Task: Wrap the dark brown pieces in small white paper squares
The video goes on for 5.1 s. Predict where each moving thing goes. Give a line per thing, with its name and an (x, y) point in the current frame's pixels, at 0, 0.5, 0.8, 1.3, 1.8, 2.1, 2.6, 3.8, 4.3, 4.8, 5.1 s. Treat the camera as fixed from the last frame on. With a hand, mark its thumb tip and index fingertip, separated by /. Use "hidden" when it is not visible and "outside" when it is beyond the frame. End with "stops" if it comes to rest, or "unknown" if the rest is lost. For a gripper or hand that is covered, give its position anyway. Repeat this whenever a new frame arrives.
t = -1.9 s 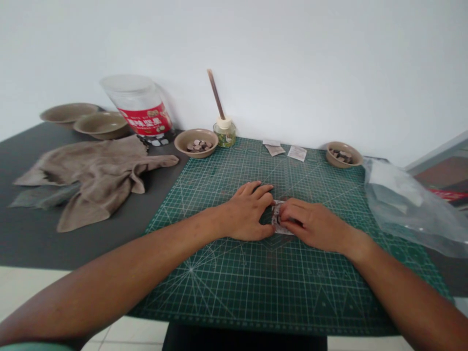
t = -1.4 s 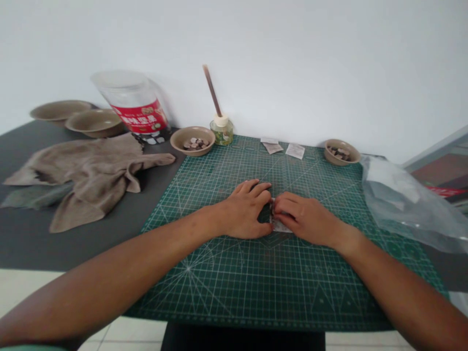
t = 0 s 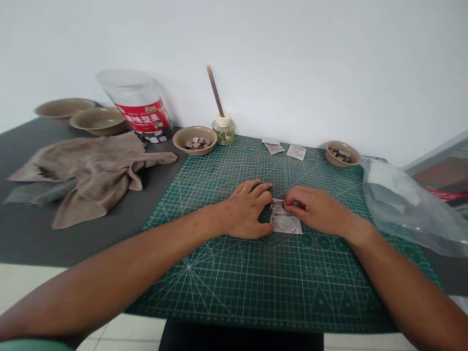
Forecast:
small dark brown piece: (285, 207) (287, 224) (287, 207) (288, 210) (285, 225) (288, 210) (284, 222) (281, 231) (284, 204) (293, 225) (294, 212)
right hand: (288, 214)/(287, 215) (287, 222)/(289, 226) (290, 212)/(290, 214) (288, 213)/(289, 216) (287, 223)/(289, 226) (288, 215)/(289, 217) (287, 220)/(287, 224) (288, 227)/(290, 230) (289, 213)/(290, 216) (293, 224)/(296, 227) (293, 217)/(295, 220)

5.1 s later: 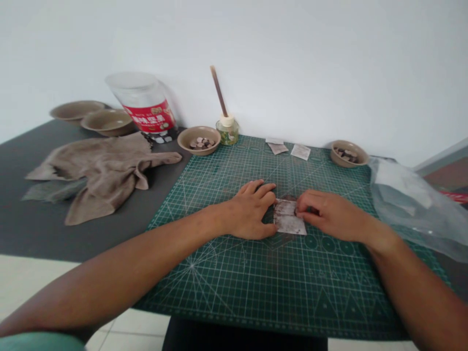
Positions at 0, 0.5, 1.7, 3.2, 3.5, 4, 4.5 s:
small dark brown piece: (296, 212) (282, 220) (290, 204) (287, 219) (290, 220) (283, 209) (293, 216)

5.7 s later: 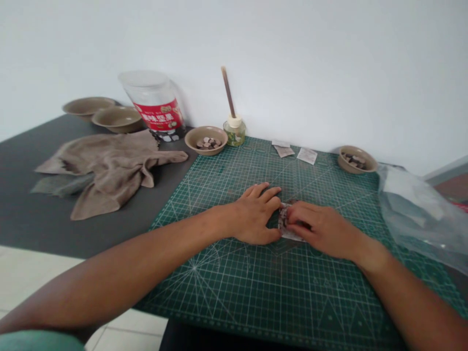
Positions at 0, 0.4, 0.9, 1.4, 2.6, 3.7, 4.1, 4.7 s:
small dark brown piece: (287, 221) (287, 213) (296, 217) (286, 222) (286, 214) (287, 218) (290, 207) (292, 228)

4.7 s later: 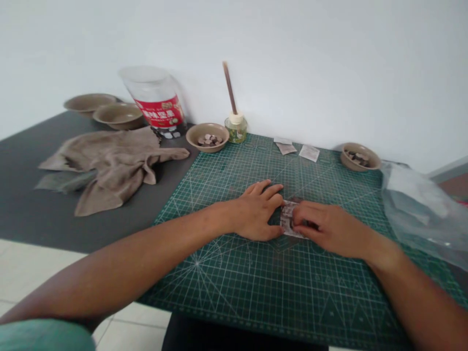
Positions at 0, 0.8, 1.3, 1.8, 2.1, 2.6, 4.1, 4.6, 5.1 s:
small dark brown piece: (292, 223) (293, 206) (299, 227) (293, 205) (288, 215) (302, 219) (328, 182) (342, 171) hidden
left hand: (282, 231)/(282, 203) (281, 230)/(282, 202) (282, 231)/(283, 203) (281, 231)/(283, 203) (282, 231)/(283, 203) (282, 231)/(282, 203) (281, 230)/(282, 203) (287, 213)/(284, 196) (286, 224)/(288, 196)
right hand: (298, 220)/(300, 223) (299, 216)/(300, 219) (298, 224)/(301, 228) (300, 213)/(300, 216) (299, 221)/(299, 225) (301, 224)/(305, 227) (329, 184)/(331, 189) (338, 173)/(338, 174) (331, 180)/(333, 184)

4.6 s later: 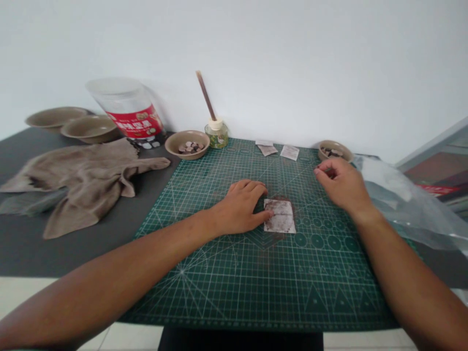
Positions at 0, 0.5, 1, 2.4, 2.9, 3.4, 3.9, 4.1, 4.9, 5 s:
small dark brown piece: (317, 170) hidden hidden hidden hidden hidden (318, 175) (318, 175) (302, 180) (300, 180)
brown-stained white paper square: (279, 215) (279, 216) (282, 216) (238, 161) stops
white paper square: (290, 152) (290, 152) (290, 152) (290, 152) (288, 151) (287, 148) (276, 214) (282, 217) stops
left hand: (271, 214)/(268, 197) (271, 224)/(272, 197) (268, 212)/(274, 201) (230, 162)/(223, 152) (228, 159)/(224, 151) (233, 158)/(228, 147) (274, 209)/(273, 191) (274, 212)/(276, 196) (273, 213)/(275, 202) (273, 211)/(276, 202)
right hand: (316, 171)/(316, 173) (312, 179)/(315, 182) (312, 172)/(313, 175) (303, 176)/(306, 178) (288, 152)/(299, 151) (283, 151)/(283, 149) (280, 216)/(275, 206) (286, 214)/(286, 211) (311, 176)/(313, 168) (313, 177)/(313, 171)

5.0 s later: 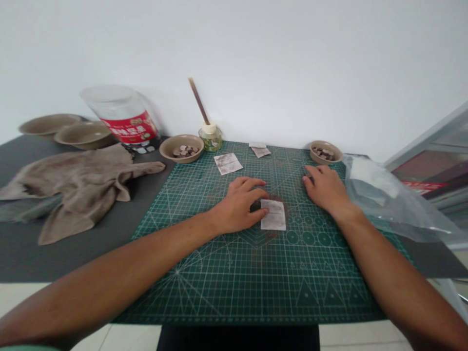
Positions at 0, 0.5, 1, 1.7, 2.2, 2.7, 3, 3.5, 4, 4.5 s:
small dark brown piece: (288, 180) (280, 183) (273, 201) (278, 205) (283, 208) (280, 207) (278, 209) (282, 207) (285, 204) (283, 202)
left hand: (265, 211)/(268, 202) (269, 203)/(271, 179) (277, 213)/(277, 198) (277, 216)/(276, 210) (267, 200)/(276, 199) (280, 218)/(281, 203) (283, 217)/(284, 207) (277, 215)/(284, 202) (255, 192)/(256, 208) (255, 204)/(262, 215)
right hand: (304, 177)/(304, 171) (282, 185)/(277, 179) (282, 205)/(278, 195) (278, 214)/(279, 206) (291, 211)/(285, 196) (289, 208)/(283, 201) (282, 206)/(284, 205) (290, 204)/(286, 202) (292, 201)/(288, 199) (290, 201)/(286, 196)

